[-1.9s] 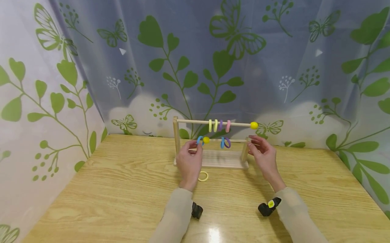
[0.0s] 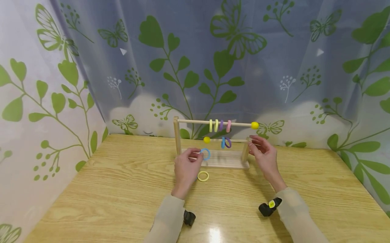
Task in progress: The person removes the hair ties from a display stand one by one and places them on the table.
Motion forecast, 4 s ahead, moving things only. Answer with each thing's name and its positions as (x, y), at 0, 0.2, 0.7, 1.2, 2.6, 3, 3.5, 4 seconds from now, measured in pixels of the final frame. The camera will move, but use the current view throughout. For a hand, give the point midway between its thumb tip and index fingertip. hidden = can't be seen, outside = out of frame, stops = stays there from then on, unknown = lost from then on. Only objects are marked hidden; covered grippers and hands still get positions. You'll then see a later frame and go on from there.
blue hair tie: (205, 155) (207, 156) (211, 160) (215, 164) (216, 174) stops
left hand: (202, 150) (203, 151) (207, 155) (211, 159) (213, 167) (213, 159) (220, 145) (222, 143)

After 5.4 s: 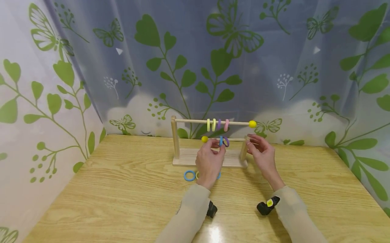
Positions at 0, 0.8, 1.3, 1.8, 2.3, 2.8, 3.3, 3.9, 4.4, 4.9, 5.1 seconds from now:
blue hair tie: (221, 141) (219, 141) (214, 139) (208, 138) (205, 138) (201, 138) (199, 139) (197, 141) (197, 143) (202, 147) (206, 149)
left hand: (221, 143) (219, 142) (213, 141) (207, 140) (203, 139) (200, 138) (198, 138) (195, 140) (195, 142) (198, 145) (202, 147)

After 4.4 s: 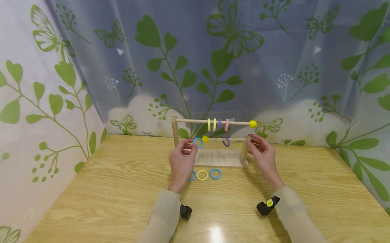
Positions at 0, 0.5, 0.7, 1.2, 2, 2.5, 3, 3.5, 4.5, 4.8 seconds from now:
blue hair tie: (197, 143) (202, 147) (207, 149) (214, 153) (224, 161) (230, 169) (230, 173) (229, 176) stops
left hand: (195, 142) (199, 145) (203, 147) (210, 150) (220, 157) (226, 164) (227, 167) (225, 169) (225, 152) (225, 148)

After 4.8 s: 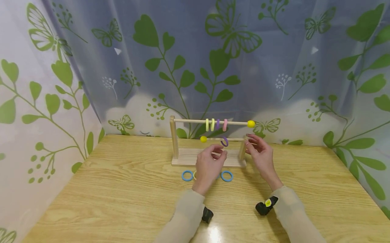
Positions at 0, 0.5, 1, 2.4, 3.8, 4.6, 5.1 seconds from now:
purple hair tie: (225, 142) (225, 142) (225, 141) (223, 140) (213, 139) (206, 138) (204, 140)
left hand: (223, 148) (225, 144) (226, 143) (221, 141) (211, 140) (204, 140) (201, 139)

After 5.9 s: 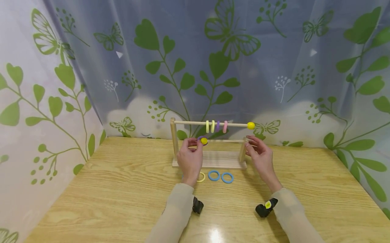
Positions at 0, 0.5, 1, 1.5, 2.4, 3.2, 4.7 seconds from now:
purple hair tie: (201, 140) (199, 141) (197, 143) (197, 146) (216, 154) (226, 158) (240, 174)
left hand: (199, 140) (196, 140) (194, 141) (194, 143) (211, 150) (222, 154) (235, 167)

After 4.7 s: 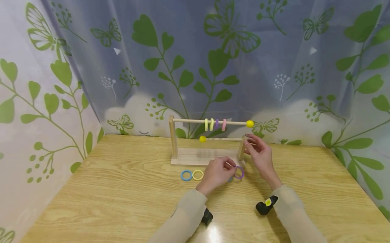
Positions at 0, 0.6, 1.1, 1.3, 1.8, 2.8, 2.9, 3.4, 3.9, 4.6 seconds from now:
left hand: (234, 166) (235, 168) (234, 169) (233, 167) (227, 158) (205, 143) (202, 141) (190, 133) (177, 123) (173, 117)
right hand: (244, 137) (243, 137) (244, 137) (244, 137) (243, 137) (244, 138) (244, 137) (243, 137) (235, 139) (226, 135)

